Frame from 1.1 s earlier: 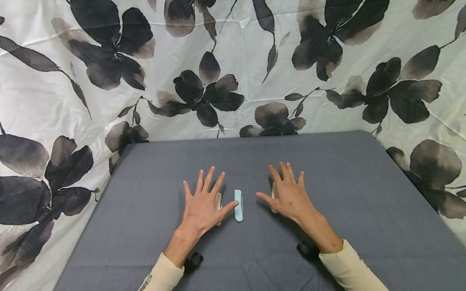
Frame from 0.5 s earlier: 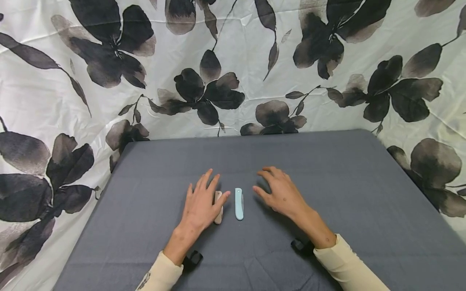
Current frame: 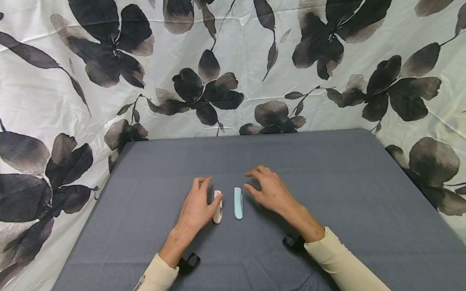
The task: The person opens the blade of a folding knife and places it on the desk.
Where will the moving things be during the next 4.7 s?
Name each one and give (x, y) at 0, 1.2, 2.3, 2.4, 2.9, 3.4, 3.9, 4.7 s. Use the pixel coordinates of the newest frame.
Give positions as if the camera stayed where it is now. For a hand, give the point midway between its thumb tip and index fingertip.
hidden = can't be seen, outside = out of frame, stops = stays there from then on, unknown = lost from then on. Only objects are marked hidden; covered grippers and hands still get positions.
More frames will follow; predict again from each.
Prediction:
pink folding knife: (218, 206) (218, 206) (218, 206) (217, 206) (215, 204) (215, 197) (213, 188) (215, 187)
left hand: (222, 187) (221, 201) (223, 210) (223, 210) (222, 209) (222, 202) (220, 193) (218, 185)
right hand: (250, 182) (231, 185) (225, 190) (224, 190) (222, 192) (221, 187) (219, 180) (220, 179)

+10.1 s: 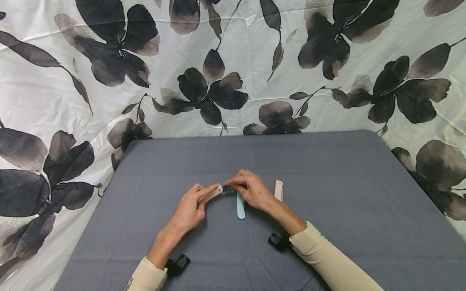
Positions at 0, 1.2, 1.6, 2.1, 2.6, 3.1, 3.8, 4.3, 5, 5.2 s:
pink folding knife: (213, 195) (213, 204) (218, 202) (217, 199) (214, 209) (213, 213) (217, 206) (216, 208) (215, 212) (224, 202)
left hand: (216, 193) (217, 197) (217, 198) (219, 197) (220, 203) (218, 208) stops
right hand: (234, 186) (233, 191) (234, 187) (234, 175) (230, 173) (230, 176) (227, 174) (223, 179) stops

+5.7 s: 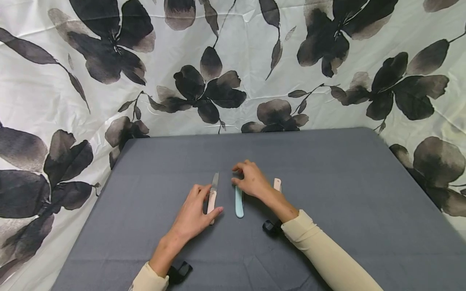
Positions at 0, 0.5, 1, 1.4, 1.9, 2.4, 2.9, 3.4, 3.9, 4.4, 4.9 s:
light blue folding knife: (238, 201) (238, 201) (238, 201) (239, 204) (240, 197) (237, 188) stops
left hand: (222, 198) (235, 202) (242, 211) (243, 210) (245, 204) (244, 195) (242, 189) (241, 185) stops
right hand: (237, 176) (243, 182) (243, 190) (243, 191) (246, 186) (244, 180) (245, 177) (244, 177) (244, 180) stops

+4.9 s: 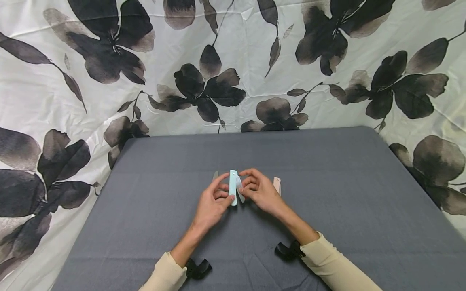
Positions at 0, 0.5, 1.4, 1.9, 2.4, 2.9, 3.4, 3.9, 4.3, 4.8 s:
light blue folding knife: (233, 187) (233, 186) (231, 190) (231, 193) (230, 194) (230, 195) (230, 197) (230, 199) stops
left hand: (237, 185) (238, 185) (236, 190) (236, 192) (236, 193) (235, 194) (235, 196) (235, 198) stops

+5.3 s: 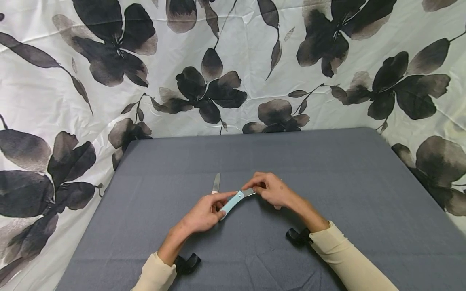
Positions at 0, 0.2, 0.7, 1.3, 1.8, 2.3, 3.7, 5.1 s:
light blue folding knife: (232, 202) (233, 204) (234, 206) (236, 203) (240, 200) (242, 200) (241, 204) (242, 182)
left hand: (237, 203) (238, 204) (238, 207) (240, 204) (245, 202) (249, 206) (247, 210) (267, 198)
right hand: (252, 189) (253, 191) (253, 193) (254, 181) (254, 169) (255, 167) (248, 177) (279, 171)

